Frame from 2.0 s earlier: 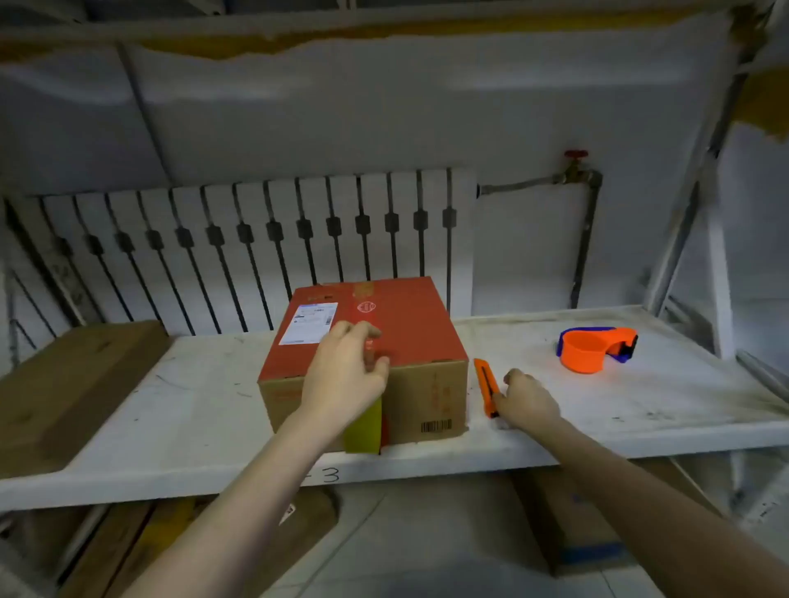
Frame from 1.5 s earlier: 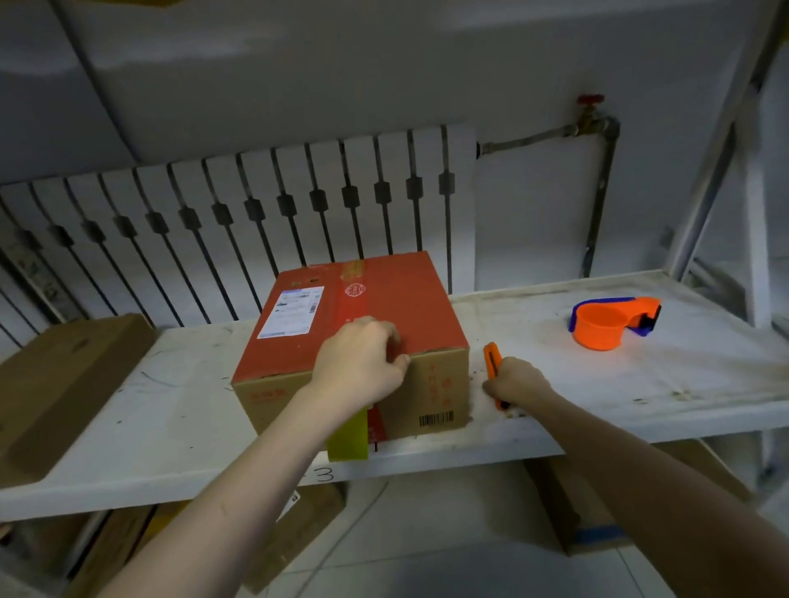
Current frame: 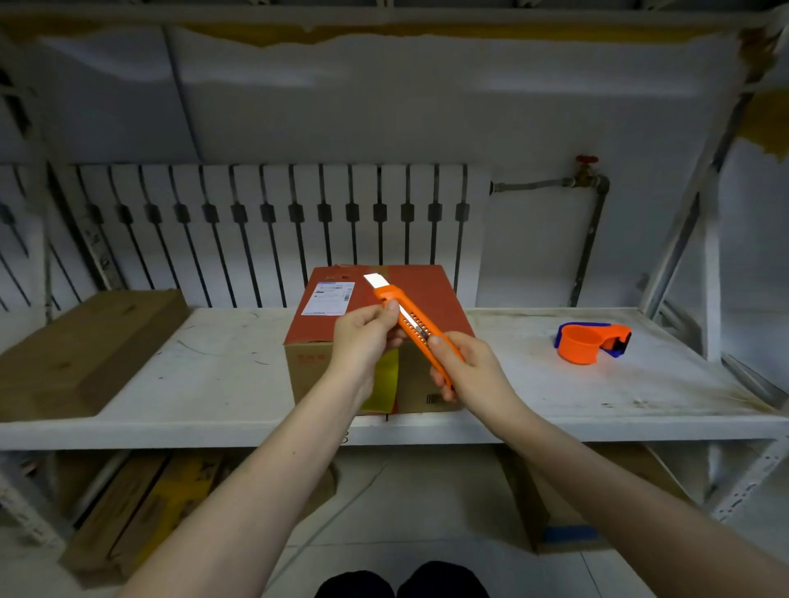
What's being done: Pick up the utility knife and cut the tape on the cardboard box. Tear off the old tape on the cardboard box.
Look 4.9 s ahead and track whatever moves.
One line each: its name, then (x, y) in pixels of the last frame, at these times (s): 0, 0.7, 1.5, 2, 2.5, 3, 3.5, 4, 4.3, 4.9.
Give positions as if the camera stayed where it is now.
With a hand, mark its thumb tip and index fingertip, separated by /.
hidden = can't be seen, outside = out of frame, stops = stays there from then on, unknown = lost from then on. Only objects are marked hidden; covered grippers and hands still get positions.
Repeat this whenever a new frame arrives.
orange utility knife: (417, 330) (398, 325) (377, 322) (377, 327) (428, 369) (454, 343) (420, 309) stops
yellow tape roll: (381, 383) (381, 383) (381, 376) (386, 454) (386, 455) (377, 454) (378, 452) (371, 452) (315, 405) (306, 305)
left hand: (396, 304)/(410, 318) (377, 304)/(389, 314) (384, 355)/(391, 373) (394, 407)/(384, 408) (381, 402)/(388, 408) (376, 405)/(380, 411) (377, 404)/(384, 412) (373, 405)/(381, 412) (340, 359)/(333, 364) (335, 317)/(339, 298)
right hand: (431, 336)/(422, 353) (409, 331)/(405, 348) (384, 317)/(392, 337) (383, 324)/(388, 341) (443, 377)/(448, 369) (466, 353)/(472, 345) (426, 314)/(432, 303) (386, 360)/(393, 382) stops

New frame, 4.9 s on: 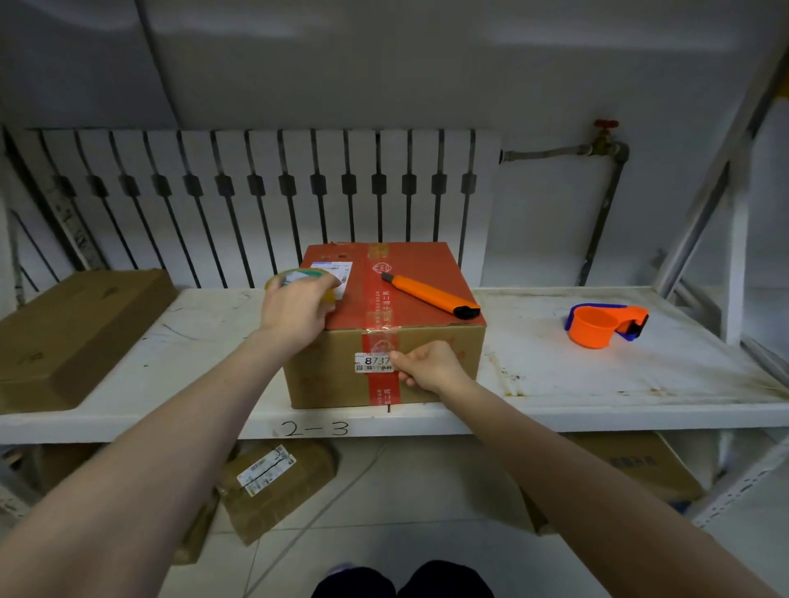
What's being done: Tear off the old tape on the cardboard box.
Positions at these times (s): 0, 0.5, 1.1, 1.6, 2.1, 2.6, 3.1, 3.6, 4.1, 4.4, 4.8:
left hand: (332, 303)/(336, 280) (326, 309)/(313, 247) (379, 328)/(377, 311) (379, 345)/(374, 317) (370, 353)/(372, 323) (366, 357)/(373, 316) (378, 348)/(373, 318) (367, 334)/(374, 313) (373, 333)/(375, 316) (371, 328)/(374, 310) (383, 326)/(378, 300)
right hand: (389, 352)/(395, 372) (390, 351)/(395, 372) (389, 353)/(395, 375) (393, 362)/(400, 379) (390, 354)/(401, 320) (367, 350)/(399, 316) (394, 361)/(403, 324) (376, 341)/(396, 318) (377, 332)/(393, 322) (383, 343)/(387, 305) (391, 340)/(388, 305)

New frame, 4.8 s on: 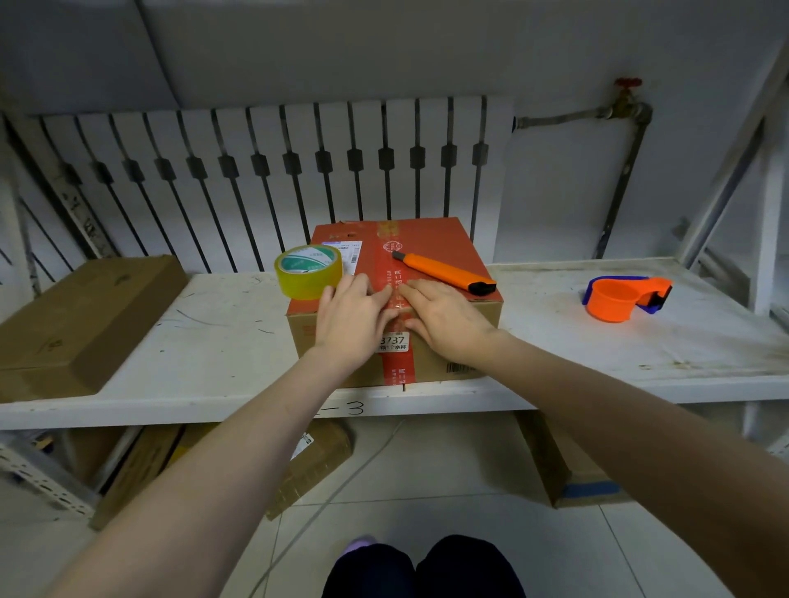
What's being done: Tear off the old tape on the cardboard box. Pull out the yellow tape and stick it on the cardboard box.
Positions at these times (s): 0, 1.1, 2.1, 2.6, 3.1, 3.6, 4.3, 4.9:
yellow tape roll: (309, 270) (309, 270) (294, 265) (363, 252) (403, 246) (395, 259) (403, 300) (421, 305)
left hand: (396, 304)/(390, 278) (386, 302)/(380, 286) (367, 280)/(351, 250) (364, 261)/(358, 247) (399, 268)/(404, 251) (389, 286)/(404, 276) (405, 268)/(398, 274) (392, 315)/(417, 309)
right hand: (404, 319)/(401, 282) (400, 302)/(409, 291) (419, 319)/(408, 291) (422, 257)/(422, 231) (398, 239)/(422, 174) (410, 302)/(395, 275) (430, 280)/(414, 217) (446, 277)/(436, 221)

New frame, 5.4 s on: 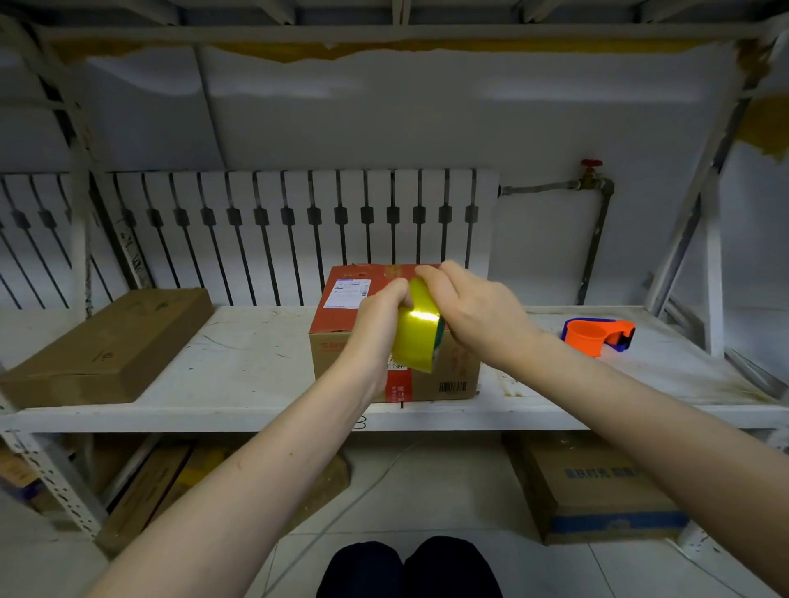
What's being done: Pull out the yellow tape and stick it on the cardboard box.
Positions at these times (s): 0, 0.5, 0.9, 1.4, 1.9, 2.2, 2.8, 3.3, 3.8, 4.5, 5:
yellow tape roll: (418, 324) (426, 321) (419, 326) (420, 337) (421, 333) (420, 336) (425, 342) (424, 348) (411, 336) (419, 343) (397, 334)
left hand: (415, 300)/(414, 298) (415, 319)/(425, 320) (407, 318)/(410, 303) (415, 309)/(414, 299) (412, 312)/(414, 308) (412, 309)/(410, 304) (421, 318)/(415, 323) (415, 339)/(425, 339) (429, 345)/(425, 331) (437, 345)/(427, 322) (410, 341)/(406, 333)
right hand: (439, 328)/(427, 275) (443, 292)/(433, 264) (440, 304)/(431, 274) (437, 321)/(425, 288) (441, 313)/(432, 294) (434, 316)/(422, 280) (443, 330)/(431, 296) (440, 320)/(426, 289) (441, 306)/(426, 286) (429, 313)/(431, 313) (426, 314)/(426, 323)

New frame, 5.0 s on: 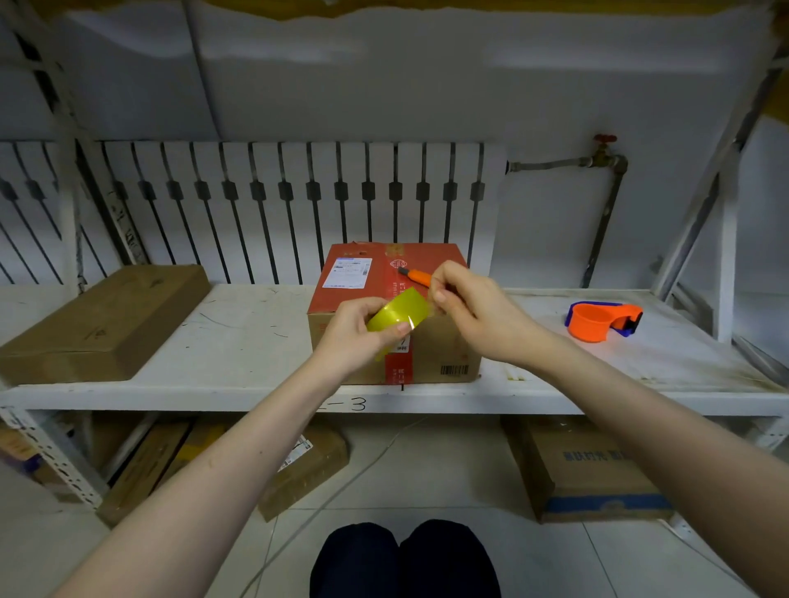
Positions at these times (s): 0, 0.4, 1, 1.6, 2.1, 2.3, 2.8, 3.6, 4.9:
yellow tape roll: (399, 316) (386, 289) (383, 276) (378, 272) stops
left hand: (413, 323)/(409, 315) (394, 276)/(392, 255) (363, 223)/(365, 208) (376, 230)/(376, 229) (361, 229)/(360, 229) (366, 228)/(365, 228) (368, 229)/(368, 227) (369, 233)/(373, 230) (366, 238)/(369, 235)
right hand: (431, 295)/(430, 305) (400, 225)/(400, 238) (380, 207)/(376, 216) (386, 206)/(390, 207) (415, 195)/(413, 196) (380, 222)/(383, 213) (384, 216)/(380, 211) (394, 229)/(379, 227) (368, 217)/(368, 230)

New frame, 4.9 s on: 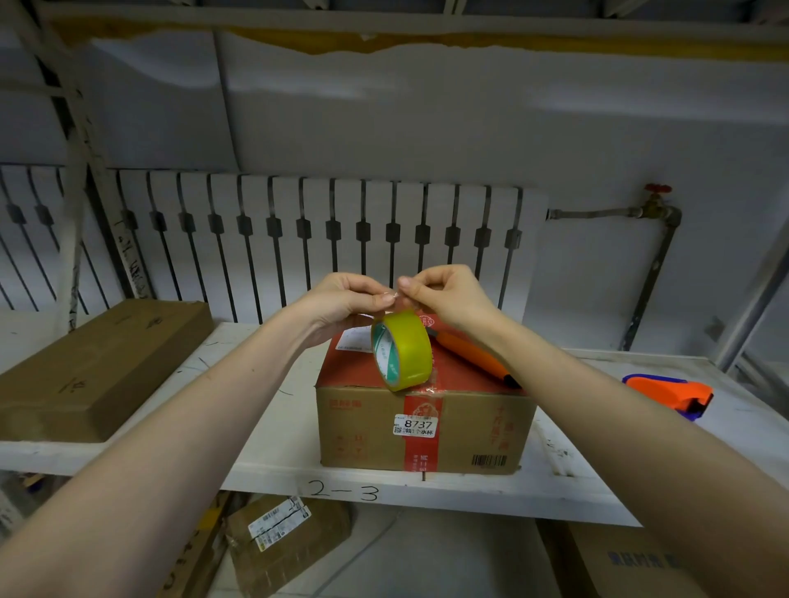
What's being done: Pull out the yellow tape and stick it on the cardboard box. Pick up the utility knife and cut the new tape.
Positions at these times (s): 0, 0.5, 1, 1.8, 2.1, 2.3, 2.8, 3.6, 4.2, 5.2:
yellow tape roll: (402, 350) (403, 362) (404, 357) (432, 385) (444, 404) (447, 408) (515, 458) (631, 402) (611, 407) (625, 418)
left hand: (394, 301)/(398, 299) (396, 300)/(408, 305) (389, 287)/(394, 297) (414, 379)/(436, 347) (425, 333)/(449, 338) (439, 334)/(455, 341) (481, 363)/(497, 349) (494, 362)/(498, 345) (485, 356)/(497, 354) (417, 395)/(427, 375)
right hand: (398, 278)/(397, 293) (398, 279)/(400, 296) (399, 279)/(399, 292) (422, 333)/(420, 329) (442, 381)/(434, 361) (464, 416)/(449, 393) (479, 452)/(480, 408) (611, 426)/(612, 409) (597, 422)/(592, 425) (487, 352)/(488, 354)

